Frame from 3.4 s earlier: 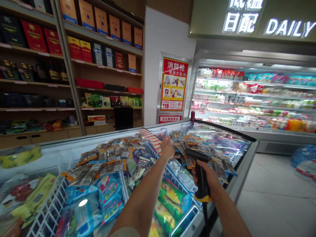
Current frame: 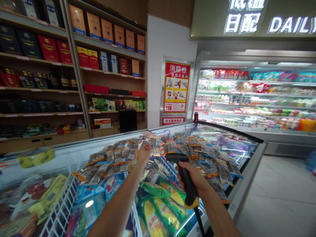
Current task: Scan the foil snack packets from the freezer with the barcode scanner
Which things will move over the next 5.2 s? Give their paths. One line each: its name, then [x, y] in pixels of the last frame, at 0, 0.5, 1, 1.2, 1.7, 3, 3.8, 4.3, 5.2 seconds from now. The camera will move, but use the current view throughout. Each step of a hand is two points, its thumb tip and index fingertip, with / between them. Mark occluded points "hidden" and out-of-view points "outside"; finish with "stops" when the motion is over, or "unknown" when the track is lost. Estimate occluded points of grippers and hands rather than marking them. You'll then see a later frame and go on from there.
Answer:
black and yellow barcode scanner: [185, 176] [190, 174] [192, 171] [196, 167] [206, 169] [187, 172] [192, 171] [204, 170] [193, 170]
foil snack packet: hidden [157, 147] [160, 147] [160, 146] [172, 142] hidden hidden hidden hidden
foil snack packet: hidden hidden hidden hidden hidden [154, 143] [161, 144] [175, 141] hidden
right hand: [179, 162]/[177, 170] [185, 161]/[183, 168] [186, 157]/[183, 164] [192, 155]/[189, 161] [202, 157]/[200, 162] [183, 158]/[181, 165] [188, 158]/[184, 164] [199, 157]/[197, 162] [190, 160]/[186, 163]

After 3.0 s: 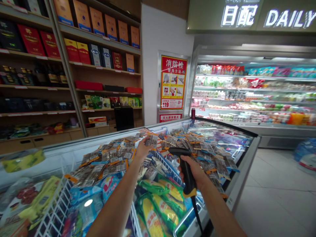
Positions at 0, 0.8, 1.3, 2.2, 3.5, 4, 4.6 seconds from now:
black and yellow barcode scanner: [186, 169] [190, 168] [202, 166] [192, 167] [184, 173] [191, 169] [205, 168]
foil snack packet: [151, 141] [158, 142] [173, 137] hidden hidden hidden hidden
foil snack packet: hidden hidden hidden [139, 136] hidden [153, 143] [176, 139]
left hand: [153, 147]/[151, 139] [157, 150]/[157, 137] [178, 144]/[172, 133] [149, 138]/[145, 136] unknown
right hand: [181, 156]/[179, 162] [186, 155]/[183, 161] [198, 153]/[195, 159] [188, 157]/[185, 160] [179, 158]/[177, 166] [185, 156]/[183, 162] [199, 155]/[197, 160]

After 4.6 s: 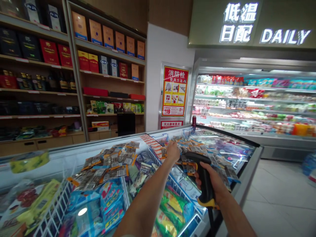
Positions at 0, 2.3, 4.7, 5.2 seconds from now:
black and yellow barcode scanner: [204, 176] [191, 180] [191, 173] [191, 173]
foil snack packet: hidden hidden [132, 152] [144, 155]
right hand: [199, 162]/[196, 168] [187, 166]/[184, 172] [187, 161]/[184, 164] [187, 161]/[185, 166]

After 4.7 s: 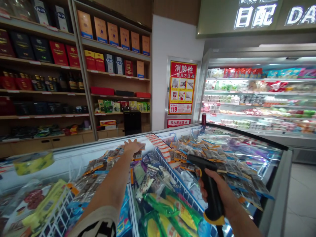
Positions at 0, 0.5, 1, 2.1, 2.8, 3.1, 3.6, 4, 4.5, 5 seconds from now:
black and yellow barcode scanner: [209, 185] [209, 185] [214, 195] [236, 195] [221, 194] [222, 197] [214, 205] [220, 202] [252, 204] [239, 204]
foil snack packet: [137, 153] [150, 158] [174, 155] [191, 143] hidden hidden hidden hidden hidden hidden
foil snack packet: hidden hidden hidden hidden [144, 160] [156, 157] [173, 153] [174, 151] [201, 143] hidden
left hand: [143, 144]/[137, 140] [150, 163]/[147, 156] [171, 153]/[172, 150] [191, 145]/[190, 139] [145, 167]/[143, 163] [156, 157]/[156, 151] [169, 152]/[168, 145] [170, 149]/[168, 141] [200, 148]/[197, 136] [178, 148]/[177, 139]
right hand: [203, 169]/[199, 173] [204, 170]/[200, 175] [208, 175]/[203, 180] [227, 174]/[225, 182] [214, 176]/[211, 182] [214, 177]/[211, 185] [205, 183]/[202, 190] [212, 180]/[208, 187] [241, 181]/[237, 188] [228, 180]/[227, 191]

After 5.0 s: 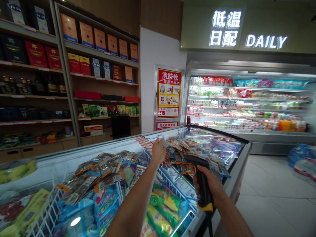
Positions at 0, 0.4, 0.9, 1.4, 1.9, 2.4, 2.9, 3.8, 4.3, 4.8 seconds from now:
black and yellow barcode scanner: [201, 180] [189, 180] [186, 181] [185, 181] [186, 181] [181, 184] [180, 184] [178, 182] [191, 178] [214, 177]
foil snack packet: hidden [142, 160] [145, 157] [149, 168] [153, 167] [152, 159] [151, 152] [152, 152] [155, 149] hidden
left hand: [163, 147]/[162, 139] [146, 157]/[146, 157] [147, 156]/[145, 152] [148, 164]/[153, 163] [153, 173]/[149, 158] unknown
right hand: [196, 165]/[194, 173] [184, 167]/[183, 173] [181, 168]/[180, 175] [181, 168]/[179, 173] [182, 167]/[181, 173] [176, 171]/[174, 175] [175, 169]/[173, 176] [173, 166]/[170, 174] [186, 163]/[185, 170] [210, 163]/[209, 169]

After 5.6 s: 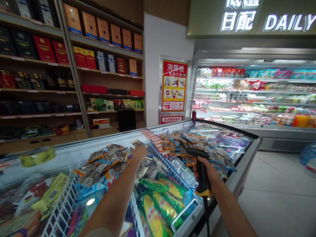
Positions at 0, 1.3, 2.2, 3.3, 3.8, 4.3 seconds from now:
black and yellow barcode scanner: [201, 169] [189, 172] [209, 169] [201, 171] [197, 170] [202, 173]
foil snack packet: [138, 144] [158, 144] [172, 135] hidden hidden hidden
pile of foil snack packets: [103, 163] [103, 163] [103, 163] [108, 161] [132, 161] [134, 161]
left hand: [146, 151]/[147, 152] [154, 151]/[157, 141] [170, 141]/[171, 130] [107, 151]/[98, 152] [123, 150]/[116, 150] [127, 160]/[124, 161]
right hand: [197, 158]/[196, 164] [184, 159]/[182, 164] [205, 156]/[205, 165] [196, 159]/[196, 165] [192, 159]/[189, 161] [196, 160]/[194, 165]

